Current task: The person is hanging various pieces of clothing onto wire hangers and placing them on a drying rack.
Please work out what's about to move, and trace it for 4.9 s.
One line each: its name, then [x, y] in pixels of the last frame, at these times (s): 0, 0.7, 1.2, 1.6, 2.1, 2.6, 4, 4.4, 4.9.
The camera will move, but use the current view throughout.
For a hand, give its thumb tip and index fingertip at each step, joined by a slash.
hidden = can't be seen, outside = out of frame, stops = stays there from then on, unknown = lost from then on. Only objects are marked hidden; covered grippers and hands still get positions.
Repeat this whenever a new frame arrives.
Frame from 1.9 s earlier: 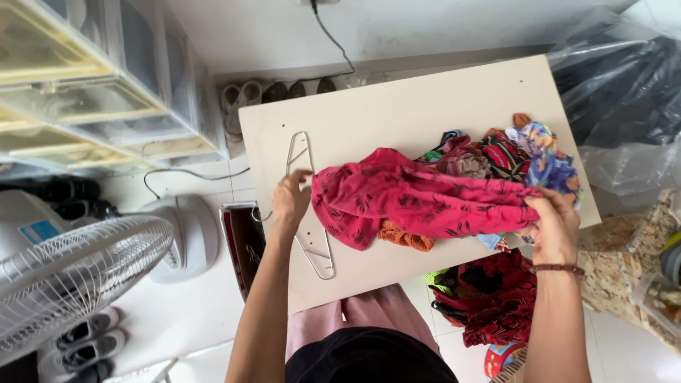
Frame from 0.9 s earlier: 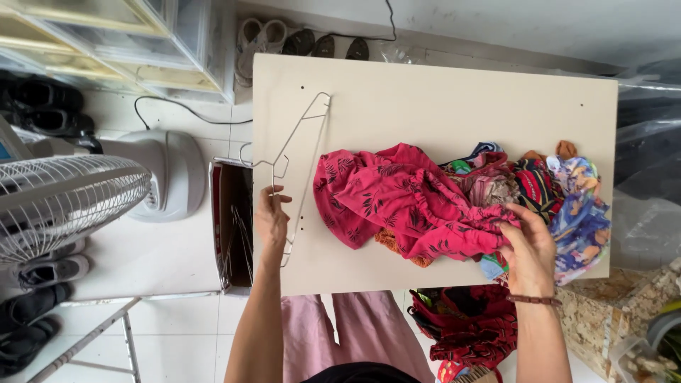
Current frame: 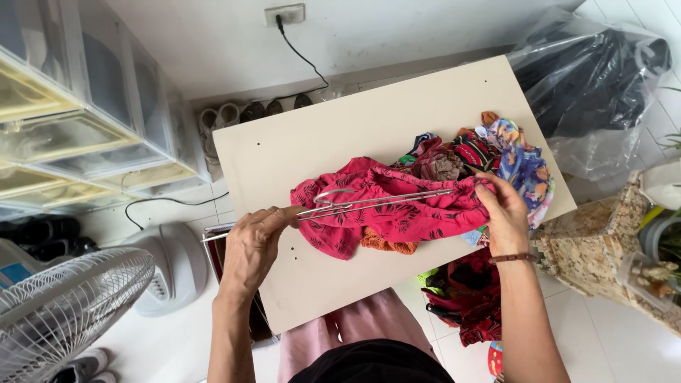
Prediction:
pink leaf-print shorts: [383, 207] [382, 207] [396, 208] [399, 210] [344, 208] [309, 248] outside outside outside
silver wire hanger: [335, 207] [369, 189] [391, 125] [407, 115] [372, 175] [305, 194] outside outside outside
left hand: [285, 219]/[301, 210] [333, 184]/[349, 176] [362, 216]/[370, 206] [327, 217]/[337, 207] [240, 172]/[251, 180] [230, 222]/[231, 213] outside outside outside
right hand: [480, 188]/[481, 175] [455, 191]/[454, 177] [464, 172]/[465, 168] [491, 171]/[491, 164] [456, 190]/[454, 183] [382, 175]/[379, 170] outside outside outside

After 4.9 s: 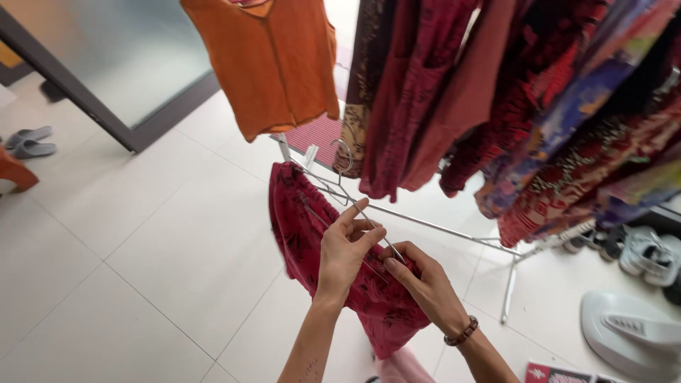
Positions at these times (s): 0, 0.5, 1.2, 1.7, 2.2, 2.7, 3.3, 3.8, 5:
pink leaf-print shorts: [346, 271] [332, 154] [348, 30] outside [339, 1] outside outside outside hidden
silver wire hanger: [343, 204] [349, 71] outside outside outside outside hidden hidden hidden
left hand: [385, 232]/[368, 201] [365, 87]/[351, 67] outside outside outside [337, 48]/[345, 31] [324, 188]/[342, 173] [367, 243]/[390, 239] outside
right hand: [388, 262]/[381, 260] [355, 125]/[370, 102] [354, 1]/outside outside outside [354, 87]/[370, 82] [340, 189]/[347, 180] [373, 266]/[389, 262] outside

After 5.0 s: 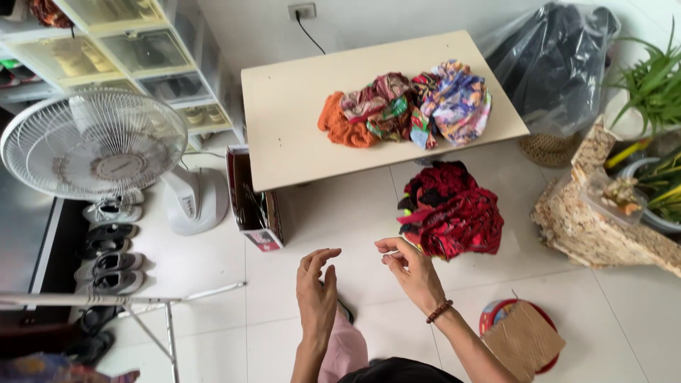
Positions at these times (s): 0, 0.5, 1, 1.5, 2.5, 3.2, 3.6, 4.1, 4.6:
maroon striped paisley top: [375, 98] [375, 98] [375, 98] [385, 99] [326, 103] [276, 102] [293, 108] [297, 127] [297, 127]
orange knitted garment: [340, 121] [340, 121] [340, 121] [340, 121] [340, 121] [340, 121] [331, 103] [334, 96] [326, 77]
left hand: [330, 268]/[336, 252] [280, 151]/[285, 137] [290, 110]/[294, 100] [321, 76]/[325, 68] [312, 58]/[314, 65] [216, 23]/[213, 15] [268, 121]/[275, 108] [295, 144]/[296, 135] [288, 147]/[272, 132]
right hand: [386, 258]/[380, 246] [343, 151]/[339, 142] [355, 111]/[351, 104] [386, 87]/[387, 78] [338, 42]/[338, 34] [305, 49]/[308, 50] [329, 113]/[328, 109] [342, 135]/[338, 123] [355, 119]/[354, 111]

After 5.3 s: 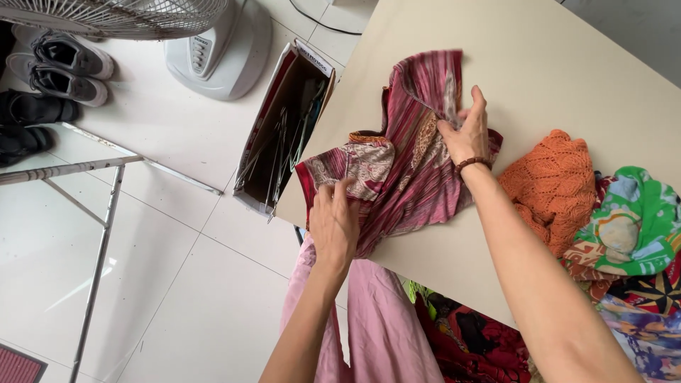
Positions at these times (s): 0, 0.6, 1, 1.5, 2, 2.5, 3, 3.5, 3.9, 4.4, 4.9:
maroon striped paisley top: [404, 160] [412, 174] [459, 124] [466, 169] [418, 162] [418, 162] [420, 155] [437, 133] [411, 127] [407, 126] [402, 135]
left hand: [356, 204]/[350, 180] [342, 171]/[339, 169] [340, 147]/[336, 145] [326, 160]/[325, 159] [330, 198]/[332, 185] [305, 195]/[306, 178] [355, 107]/[349, 83] [354, 105]/[347, 95] [346, 213]/[349, 202] [349, 150]/[333, 137] [361, 180]/[360, 182]
right hand: [440, 122]/[477, 88] [556, 121]/[557, 117] [664, 134]/[669, 128] [643, 181]/[649, 176] [396, 189]/[409, 155] [381, 160]/[390, 129] [461, 111]/[486, 63] [560, 163]/[575, 160] [464, 243]/[458, 230] [358, 144]/[360, 134] [366, 157]/[372, 157]

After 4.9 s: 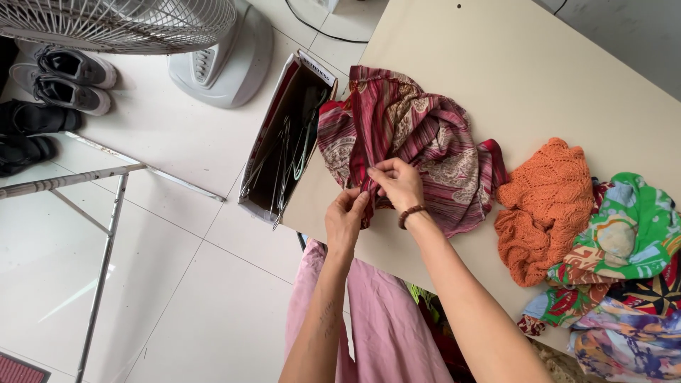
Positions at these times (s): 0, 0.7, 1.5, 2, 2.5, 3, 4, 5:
maroon striped paisley top: [404, 149] [419, 161] [436, 215] [423, 200] [419, 197] [438, 203] [418, 188] [444, 205]
left hand: [365, 193]/[364, 195] [414, 187]/[392, 164] [267, 184]/[283, 182] [395, 211]/[402, 202] [400, 208]/[398, 180] [373, 198]/[365, 191] [398, 200]/[409, 179] [335, 201]/[343, 210]
right hand: [369, 171]/[375, 170] [456, 195]/[454, 190] [612, 223]/[601, 214] [456, 220]/[452, 215] [427, 205]/[441, 194] [542, 211]/[536, 211] [430, 203]/[442, 185] [580, 238]/[581, 237]

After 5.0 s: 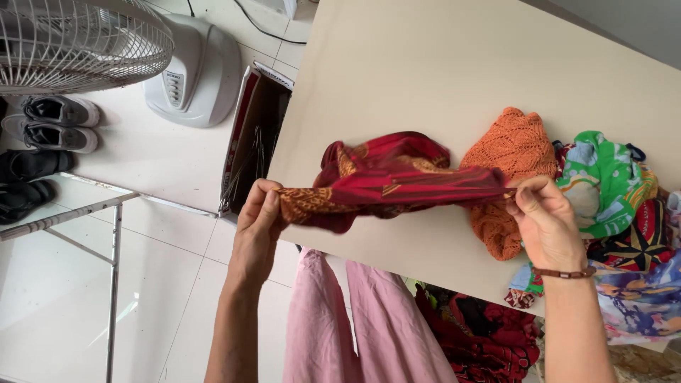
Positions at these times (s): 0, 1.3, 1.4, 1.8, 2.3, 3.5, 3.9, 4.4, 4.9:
maroon striped paisley top: [383, 181] [369, 192] [372, 191] [365, 191] [395, 173] [392, 170] [428, 177] [569, 45] [567, 93]
left hand: [274, 193]/[284, 200] [340, 179]/[342, 184] [348, 173]/[343, 174] [256, 159]/[265, 161] [239, 151]/[256, 152] [367, 214]/[374, 202] [362, 207]/[362, 195] [476, 39]/outside [625, 54]/[537, 81]
right hand: [524, 194]/[526, 192] [404, 191]/[407, 184] [394, 200]/[396, 185] [461, 173]/[462, 164] [511, 141]/[506, 140] [445, 109]/[450, 105] [581, 129]/[589, 108] outside outside

